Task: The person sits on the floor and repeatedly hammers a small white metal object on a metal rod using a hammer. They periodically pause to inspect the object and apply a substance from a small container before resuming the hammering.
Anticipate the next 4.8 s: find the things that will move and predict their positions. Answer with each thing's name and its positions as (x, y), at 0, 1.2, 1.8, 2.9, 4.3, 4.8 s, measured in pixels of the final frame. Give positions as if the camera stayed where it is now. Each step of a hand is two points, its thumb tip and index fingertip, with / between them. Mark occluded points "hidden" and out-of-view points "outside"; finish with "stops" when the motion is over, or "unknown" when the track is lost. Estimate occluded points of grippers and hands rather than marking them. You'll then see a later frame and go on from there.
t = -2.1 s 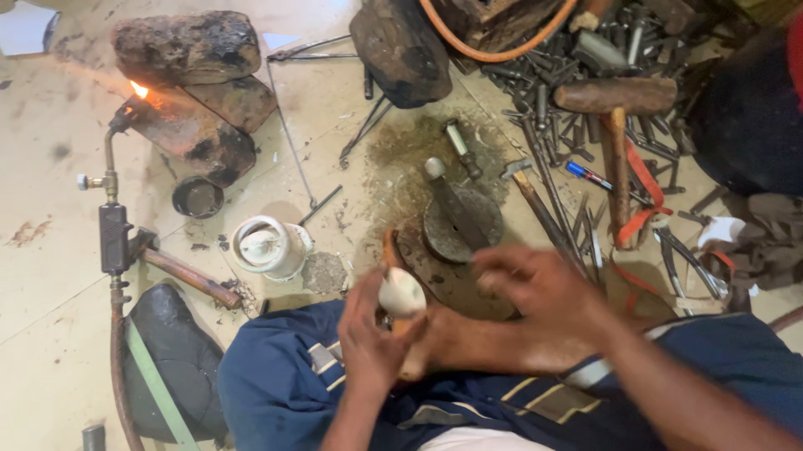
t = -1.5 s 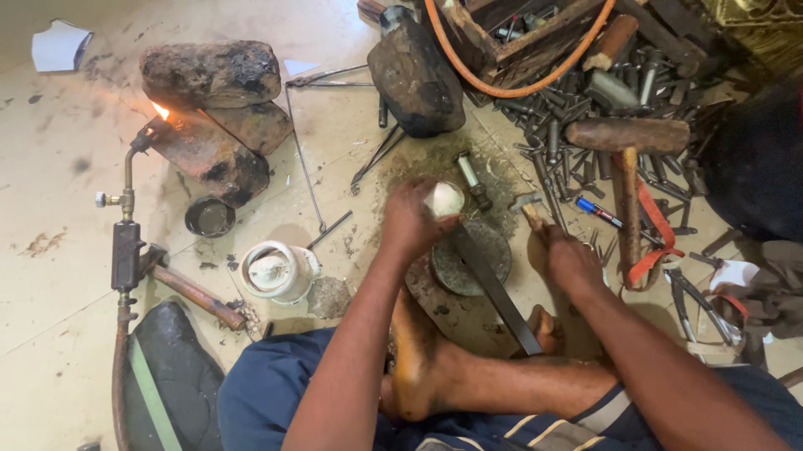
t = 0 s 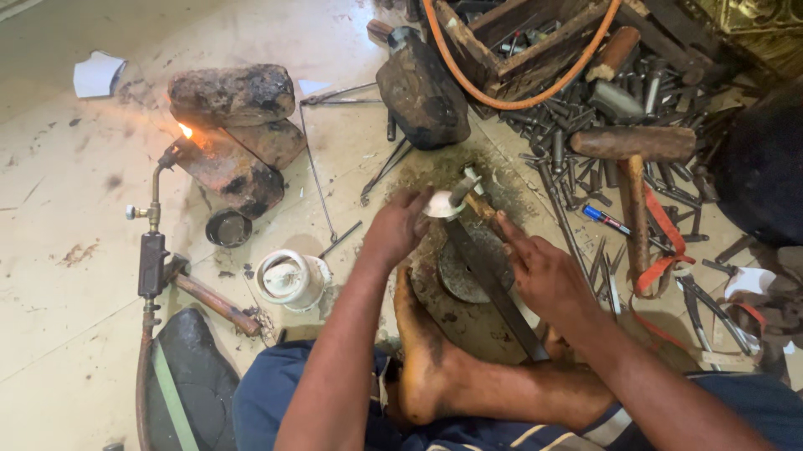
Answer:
small wooden-handled hammer: (494, 220) (497, 219) (488, 220) (501, 203) (483, 217) (483, 218)
left hand: (427, 222)/(431, 186) (421, 225)/(420, 213) stops

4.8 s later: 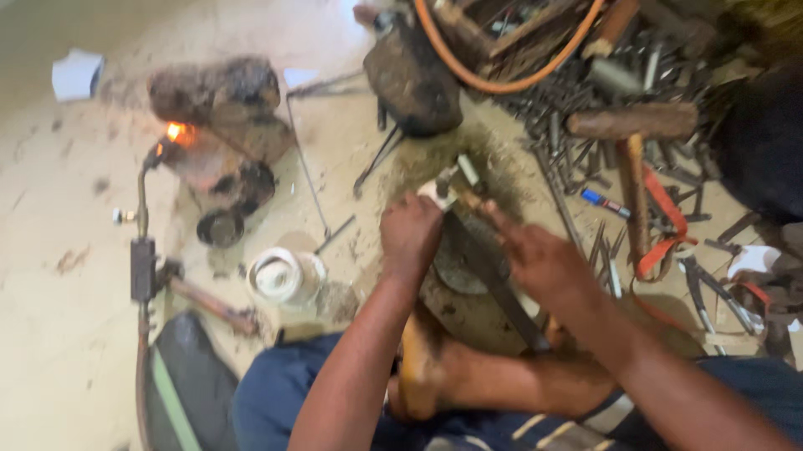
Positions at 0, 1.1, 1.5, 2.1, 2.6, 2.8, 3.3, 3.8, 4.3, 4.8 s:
small wooden-handled hammer: (479, 208) (486, 202) (493, 203) (481, 208) (481, 207) (494, 193) (494, 191) (484, 206) (491, 199) (495, 224)
left hand: (421, 213)/(419, 208) (418, 214)/(416, 208) (419, 215)/(419, 209) (418, 216)/(415, 215) (417, 215)/(412, 209) (415, 215)/(410, 208) (418, 214)/(418, 209) (422, 198)/(430, 172) (418, 215)/(414, 209) (415, 212)/(414, 192)
right hand: (507, 240)/(500, 196) (509, 243)/(501, 198) (506, 246)/(492, 203) (509, 240)/(500, 196) (515, 238)/(500, 190) (516, 237)/(497, 194) (510, 233)/(503, 190) (509, 244)/(498, 203) (515, 238)/(506, 194) (524, 251)/(505, 216)

